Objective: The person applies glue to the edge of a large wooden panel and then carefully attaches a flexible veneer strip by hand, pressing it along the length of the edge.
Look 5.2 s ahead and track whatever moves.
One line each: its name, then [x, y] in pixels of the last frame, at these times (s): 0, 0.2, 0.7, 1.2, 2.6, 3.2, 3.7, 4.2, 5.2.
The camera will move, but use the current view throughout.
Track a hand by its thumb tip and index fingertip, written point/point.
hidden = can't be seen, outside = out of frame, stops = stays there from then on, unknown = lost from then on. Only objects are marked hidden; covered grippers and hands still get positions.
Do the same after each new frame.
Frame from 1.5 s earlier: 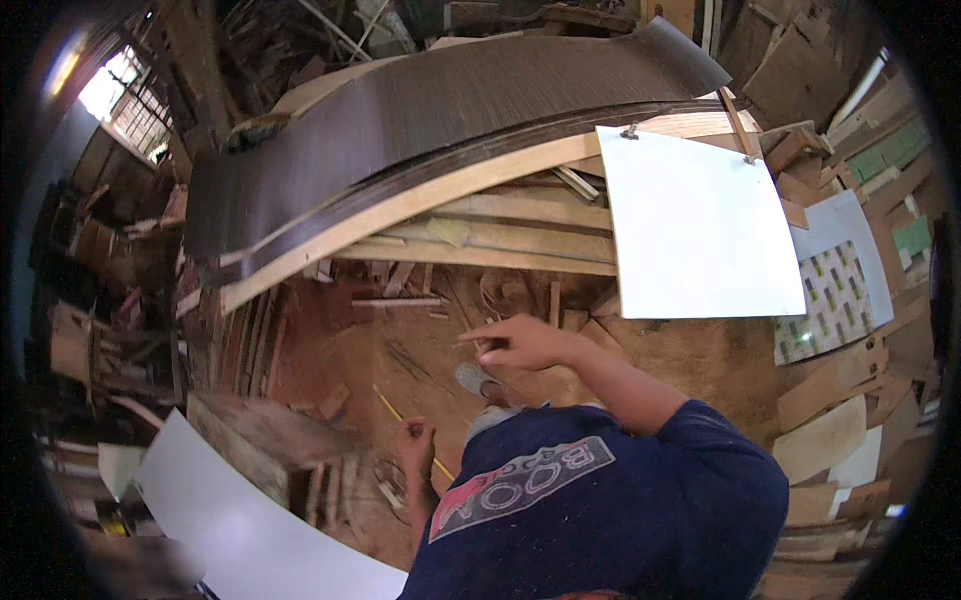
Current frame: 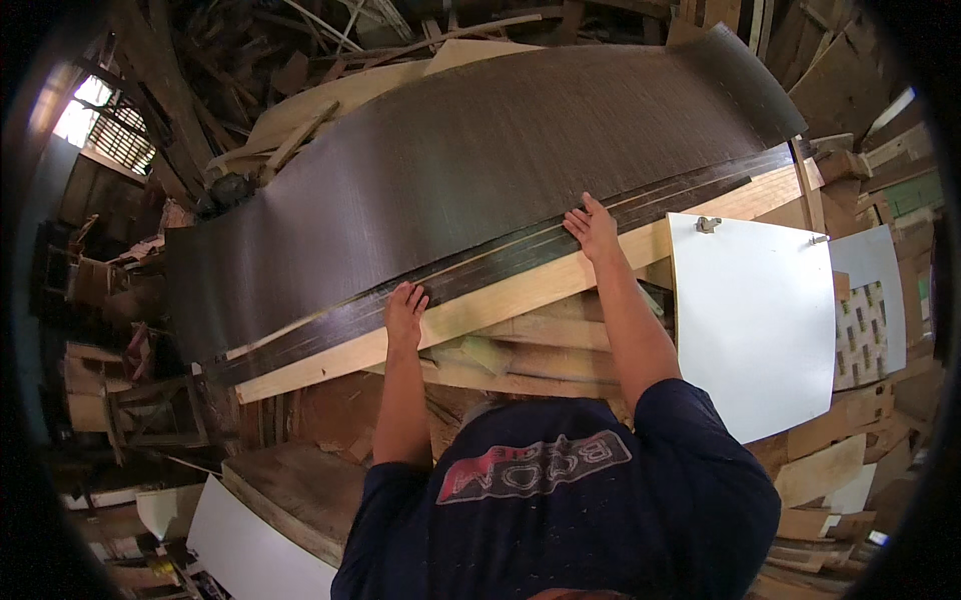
wide dark brown veneer sheet: [473, 157] [451, 158] [436, 135] [410, 136] [349, 170] [425, 139] [469, 125] [484, 125] [497, 127]
short dark veneer offcut: hidden hidden [391, 248] [391, 248] [390, 247] [431, 230] [439, 237] [456, 236] [484, 209]
left hand: [402, 286]/[405, 283] [377, 282]/[383, 277] [327, 248]/[335, 245] [299, 216]/[307, 214] [311, 224]/[322, 224] [296, 222]/[314, 220] [294, 225]/[307, 224] [293, 230]/[305, 228] [292, 236]/[304, 234]
right hand: [587, 193]/[582, 202] [589, 190]/[586, 197] [583, 147]/[580, 151] [585, 131]/[584, 136] [450, 237]/[448, 226] [481, 217]/[481, 210] [488, 225]/[484, 218] [508, 230]/[500, 222] [496, 221]/[486, 205]

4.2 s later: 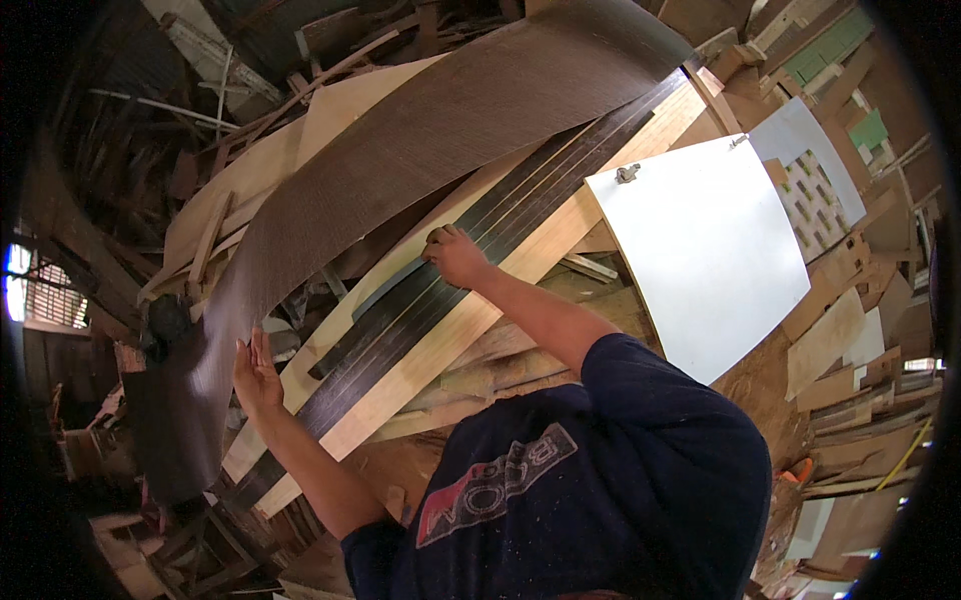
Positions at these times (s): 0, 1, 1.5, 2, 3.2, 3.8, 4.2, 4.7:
wide dark brown veneer sheet: [375, 165] [387, 161] [356, 180] [364, 176] [389, 166] [392, 180] [387, 187] [390, 188]
long narrow dark veneer strip: [420, 327] [420, 327] [420, 327] [420, 327] [420, 327] [420, 327] [420, 327] [472, 285]
short dark veneer offcut: [390, 285] [407, 246] [404, 297] [409, 279] [400, 270] hidden hidden hidden
left hand: [237, 344]/[247, 336] [238, 349]/[249, 341] [243, 354]/[252, 349] [243, 352]/[253, 346] [259, 361]/[268, 362] [290, 371]/[299, 370] [293, 369]/[302, 366] [300, 367]/[308, 368]
right hand: [437, 258]/[426, 253] [423, 253]/[407, 240] [415, 253]/[412, 245] [426, 238]/[427, 231] [618, 133]/[620, 138] [596, 164]/[608, 159] [597, 208]/[600, 185] [606, 138]/[614, 131]

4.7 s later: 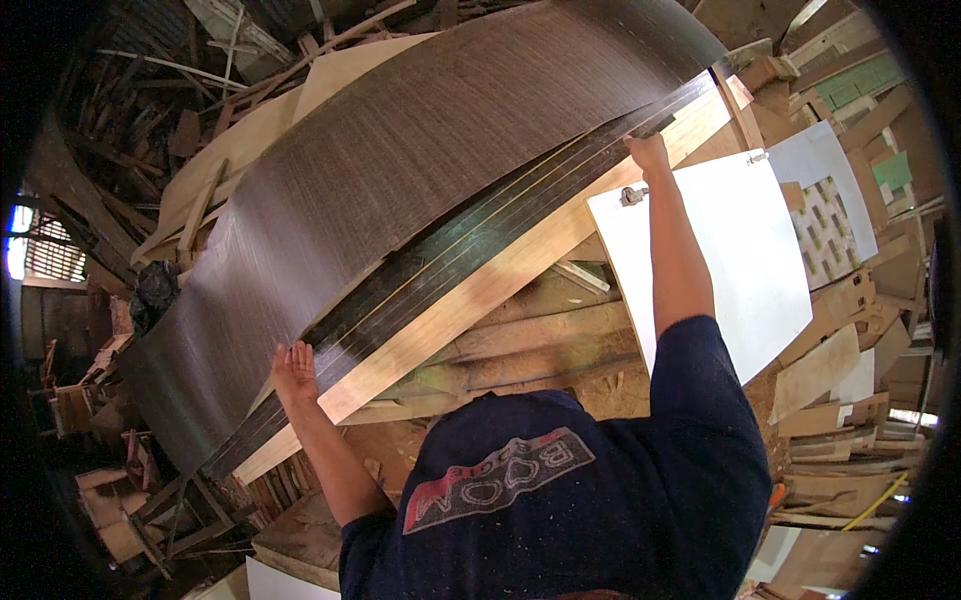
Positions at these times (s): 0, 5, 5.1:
wide dark brown veneer sheet: [383, 168] outside outside
long narrow dark veneer strip: [458, 277] [471, 492] [487, 539]
left hand: [278, 347]/[288, 347] outside outside

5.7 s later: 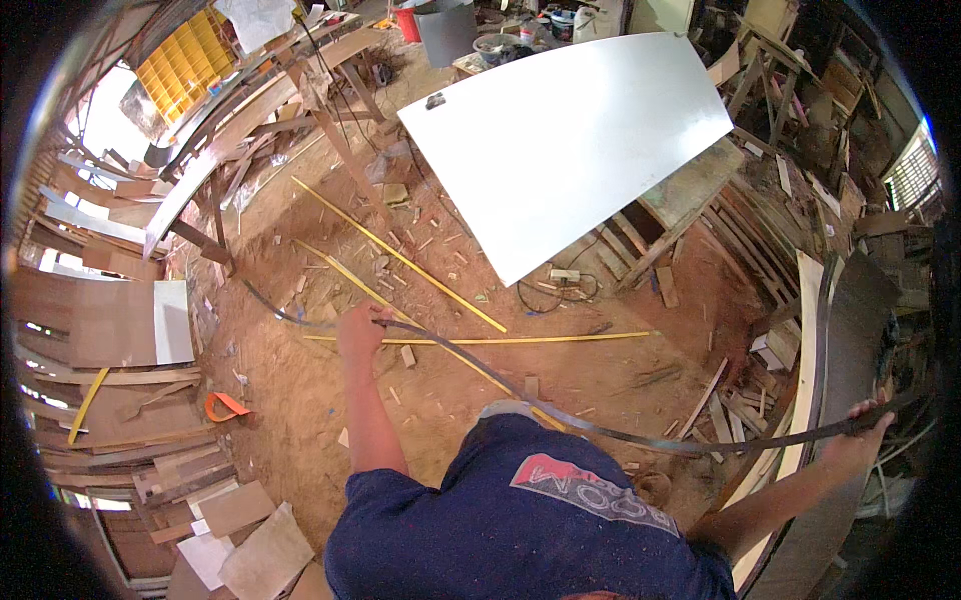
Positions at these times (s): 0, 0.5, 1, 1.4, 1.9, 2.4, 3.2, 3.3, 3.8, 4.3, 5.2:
long narrow dark veneer strip: [563, 418] [495, 370] [514, 366] [526, 388] [534, 389] [534, 388] [530, 395] [530, 396] [533, 372] [598, 365] [710, 298]
left hand: [391, 313]/[377, 315] [373, 330]/[366, 325] [326, 362]/[319, 357] [329, 346]/[322, 344] [339, 345]/[332, 341] [343, 343]/[333, 340] [342, 351]/[333, 347] [343, 353]/[333, 350] [348, 344]/[340, 340] [391, 331]/[387, 328] [532, 332]/[524, 326]
right hand: [890, 416]/[883, 392] [788, 303]/[783, 293] [743, 295]/[738, 287] [719, 304]/[714, 297] [724, 307]/[718, 301] [725, 310]/[718, 303] [721, 317]/[714, 310] [719, 317]/[720, 303] [700, 249]/[742, 226] [730, 233]/[765, 210] [791, 174]/[794, 168]

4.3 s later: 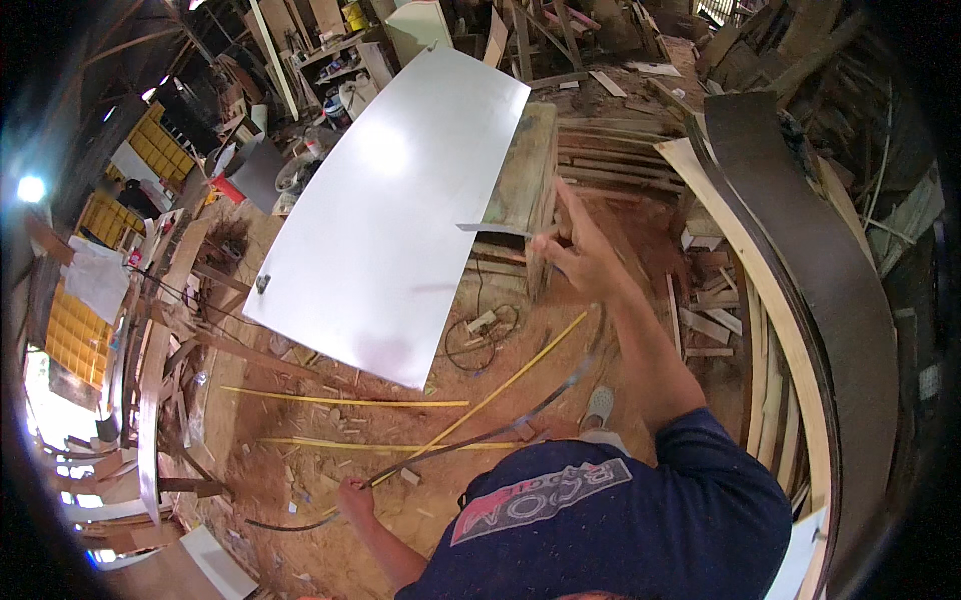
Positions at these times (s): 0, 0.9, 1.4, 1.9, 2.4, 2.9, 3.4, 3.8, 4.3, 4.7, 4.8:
long narrow dark veneer strip: [522, 420] [592, 274] [569, 150] [582, 167] [595, 181] [594, 179] [593, 180] [594, 178] [598, 180] stops
left hand: [364, 486]/[360, 486] [473, 409]/[462, 409] [490, 378]/[479, 385] [526, 396]/[520, 403] [571, 378]/[561, 383] [567, 374]/[561, 381] [553, 372]/[549, 382] [552, 367]/[550, 376] [556, 367]/[550, 378] [562, 371]/[554, 376] [564, 369]/[556, 375]
right hand: [538, 241]/[564, 181] [585, 105]/[588, 95] outside [548, 3]/[546, 10] [515, 23]/[511, 31] [499, 34]/[496, 43] [511, 35]/[506, 44] [518, 36]/[514, 44] [520, 48]/[515, 58] [522, 56]/[518, 65] [520, 58]/[517, 66]

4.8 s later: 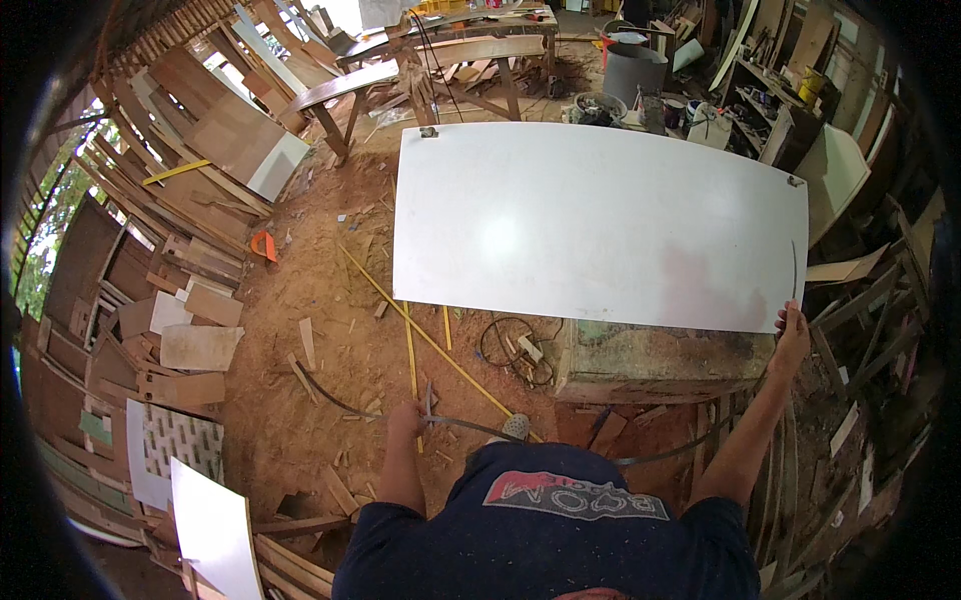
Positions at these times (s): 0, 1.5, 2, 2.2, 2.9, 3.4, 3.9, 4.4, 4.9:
long narrow dark veneer strip: [616, 462] [608, 458] [611, 461] [605, 460] [534, 395] [493, 398] [443, 459] [327, 480] [249, 452]
left hand: [426, 425]/[422, 417] [440, 416]/[434, 396] [448, 421]/[444, 410] [456, 421]/[453, 409] [412, 412]/[409, 407] [377, 451]/[374, 449] [380, 487]/[376, 485] [338, 551]/[330, 551] [303, 546]/[295, 548]
right hand: [794, 303]/[786, 304] [762, 317]/[758, 319] [751, 315]/[747, 318] [735, 311]/[735, 314] [756, 256]/[752, 250] [724, 189]/[714, 185] [512, 200]/[508, 194] [301, 272]/[304, 270] [206, 191]/[210, 195]

